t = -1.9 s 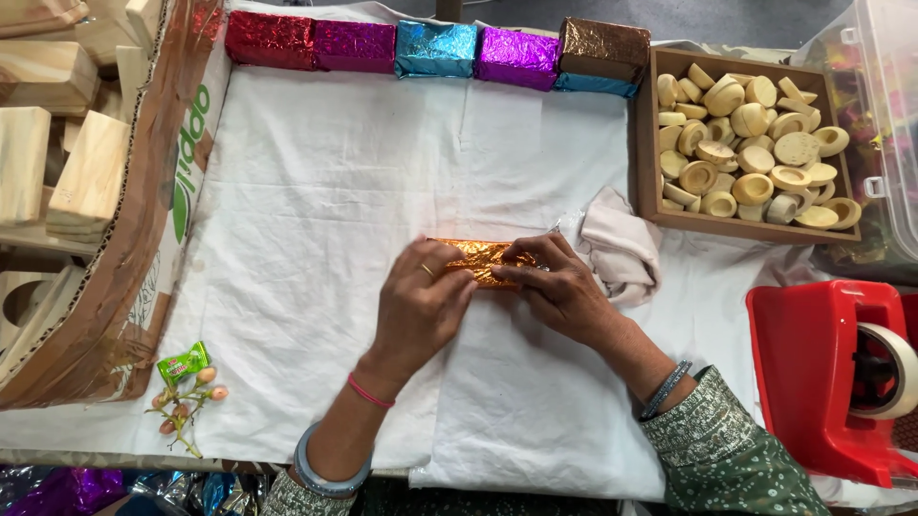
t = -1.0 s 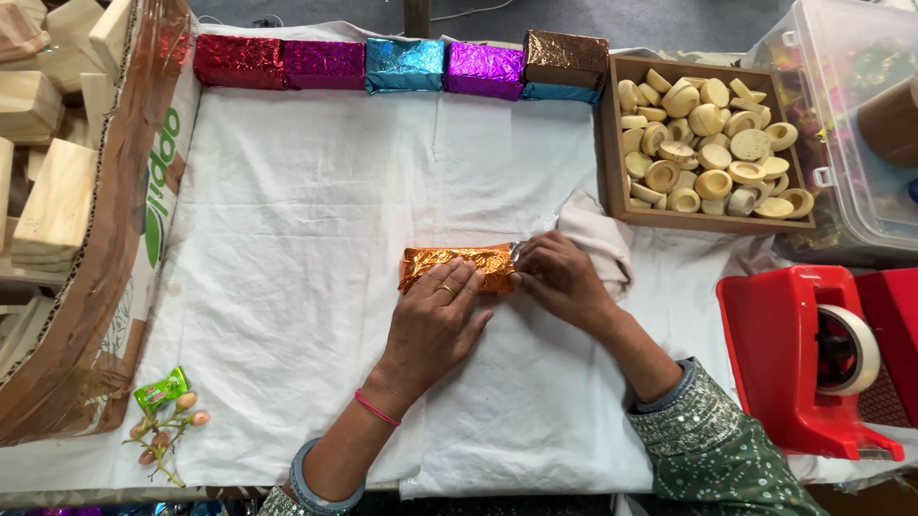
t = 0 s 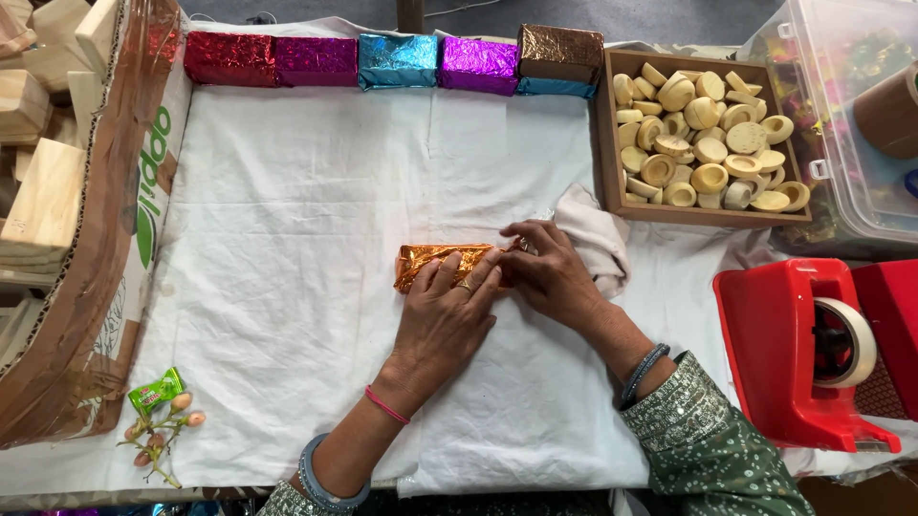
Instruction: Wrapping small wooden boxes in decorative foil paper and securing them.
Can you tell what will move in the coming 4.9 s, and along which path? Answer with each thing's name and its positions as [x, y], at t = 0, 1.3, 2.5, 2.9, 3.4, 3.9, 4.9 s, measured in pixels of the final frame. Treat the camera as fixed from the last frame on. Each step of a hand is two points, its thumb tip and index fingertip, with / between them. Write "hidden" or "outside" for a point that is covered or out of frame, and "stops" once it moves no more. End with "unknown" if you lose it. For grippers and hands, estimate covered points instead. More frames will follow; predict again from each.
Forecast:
left hand: [495, 316]/[495, 266] [488, 314]/[494, 268] [487, 314]/[492, 270] [487, 319]/[497, 268] [495, 329]/[498, 262] [484, 311]/[465, 258] [473, 298]/[464, 240]
right hand: [512, 278]/[497, 255] [530, 260]/[514, 250] [528, 276]/[529, 264] [514, 259]/[513, 246] [511, 256]/[509, 243] [511, 255]/[509, 241] [483, 268]/[475, 244]

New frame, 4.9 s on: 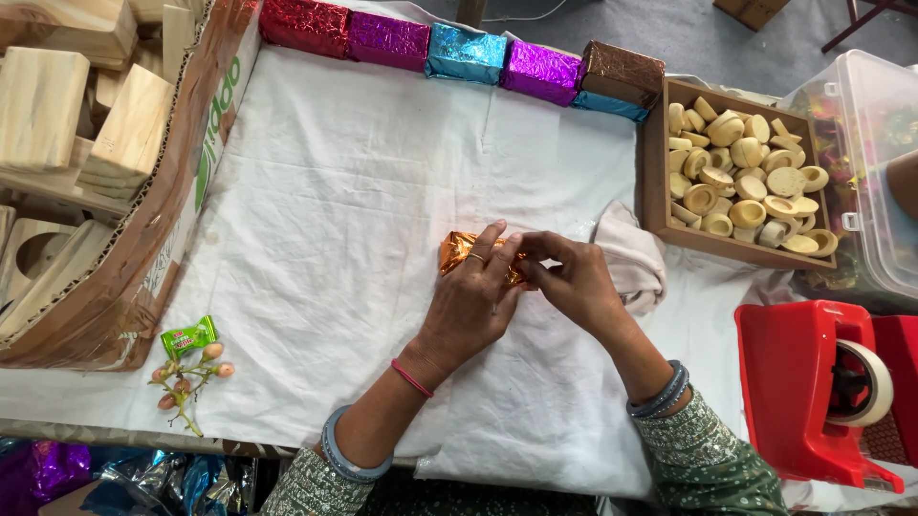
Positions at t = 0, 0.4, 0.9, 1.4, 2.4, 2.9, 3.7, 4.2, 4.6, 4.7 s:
left hand: [515, 290]/[518, 232] [507, 281]/[509, 260] [486, 279]/[500, 264] [488, 278]/[500, 250] [504, 291]/[505, 270] [498, 280]/[495, 271] [497, 285]/[507, 260] [498, 281]/[505, 264] [496, 277]/[502, 258] [492, 279]/[496, 262]
right hand: [525, 263]/[518, 239] [522, 265]/[520, 230] [550, 270]/[545, 254] [521, 276]/[515, 253] [512, 281]/[509, 252] [515, 278]/[502, 251] [513, 292]/[506, 248] [512, 293]/[506, 244] [624, 340]/[624, 297] [776, 379]/[780, 354]

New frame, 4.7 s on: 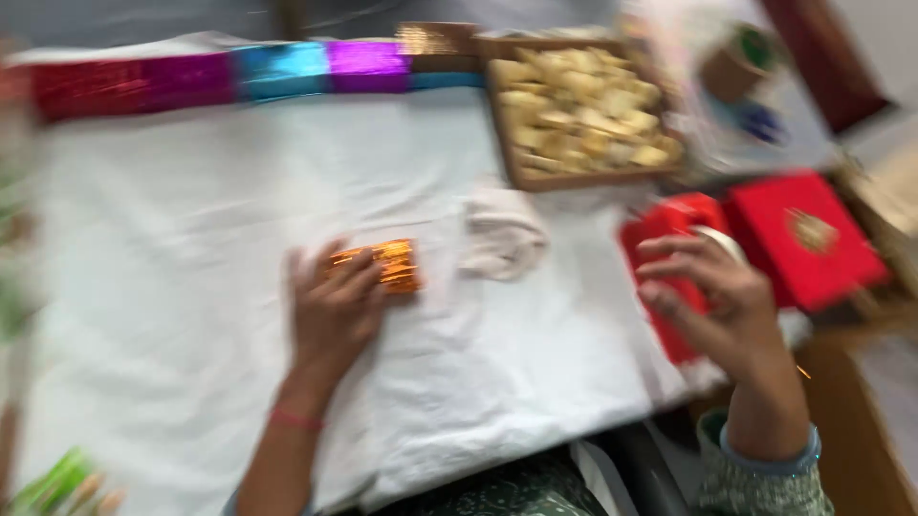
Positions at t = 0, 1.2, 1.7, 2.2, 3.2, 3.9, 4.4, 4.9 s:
strip of clear tape: hidden [756, 333] [744, 350] [471, 274] [391, 258] [388, 260] [384, 271] [379, 272]
left hand: [381, 287]/[381, 268] [379, 291]/[378, 273] [375, 292]/[373, 272] [385, 286]/[383, 267] [389, 289]/[387, 269] [390, 286]/[389, 268] [389, 288]/[375, 267] [392, 289]/[357, 245]
right hand: [641, 292]/[639, 269] [779, 355]/[773, 360] [746, 366]/[745, 364] [480, 292]/[481, 288] [392, 249]/[395, 251] [389, 251]/[392, 251] [389, 260]/[389, 259] [381, 262]/[381, 257]

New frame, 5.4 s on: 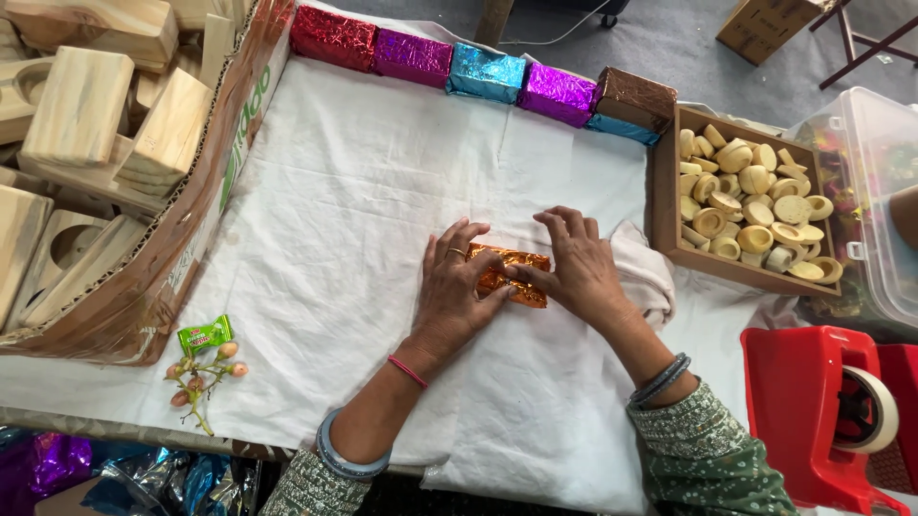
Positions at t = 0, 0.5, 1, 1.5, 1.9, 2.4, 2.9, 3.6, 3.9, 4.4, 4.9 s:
orange foil-wrapped box: [508, 275] [507, 275] [510, 276] [505, 275] [514, 250] [503, 269] [502, 275] [502, 268] [485, 272] [467, 259] [441, 186]
left hand: [512, 295]/[500, 267] [512, 293]/[497, 265] [510, 283]/[505, 238] [475, 251]/[461, 256] [473, 243]/[466, 234] [472, 276]/[472, 224] [462, 298]/[477, 225] [459, 246]/[435, 221] [471, 258]/[452, 235] [451, 244]/[425, 221] [369, 207]/[394, 202]
right hand: [508, 277]/[541, 224] [553, 263]/[553, 249] [536, 278]/[527, 262] [533, 276]/[543, 264] [539, 271]/[559, 236] [532, 297]/[542, 260] [529, 306]/[533, 253] [517, 304]/[525, 245] [498, 306]/[507, 243] [475, 292]/[468, 227] [452, 217]/[448, 155]

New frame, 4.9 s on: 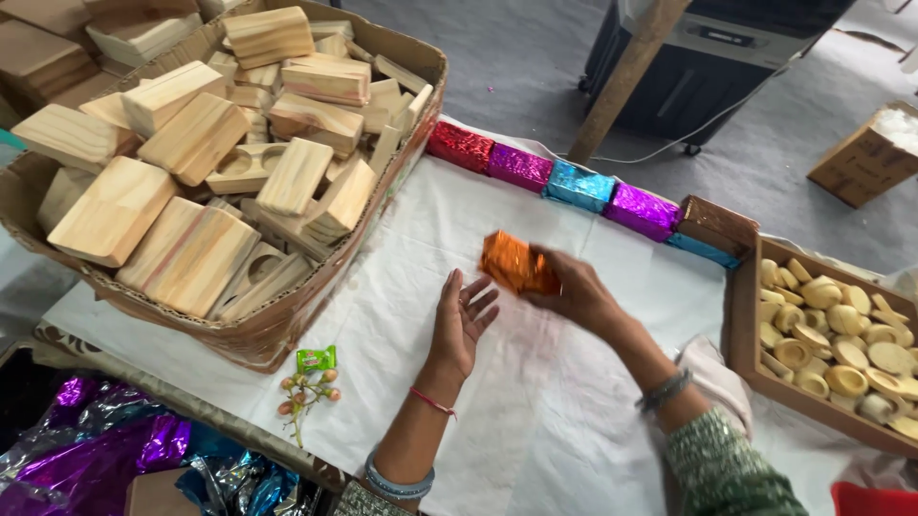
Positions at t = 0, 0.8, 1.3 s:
orange foil-wrapped box: [519, 267] [463, 120] [460, 124]
left hand: [455, 275]/[474, 274] [491, 284]/[488, 275] [494, 285]/[495, 277]
right hand: [524, 295]/[529, 242] [474, 143]/[474, 110] [469, 147]/[470, 103]

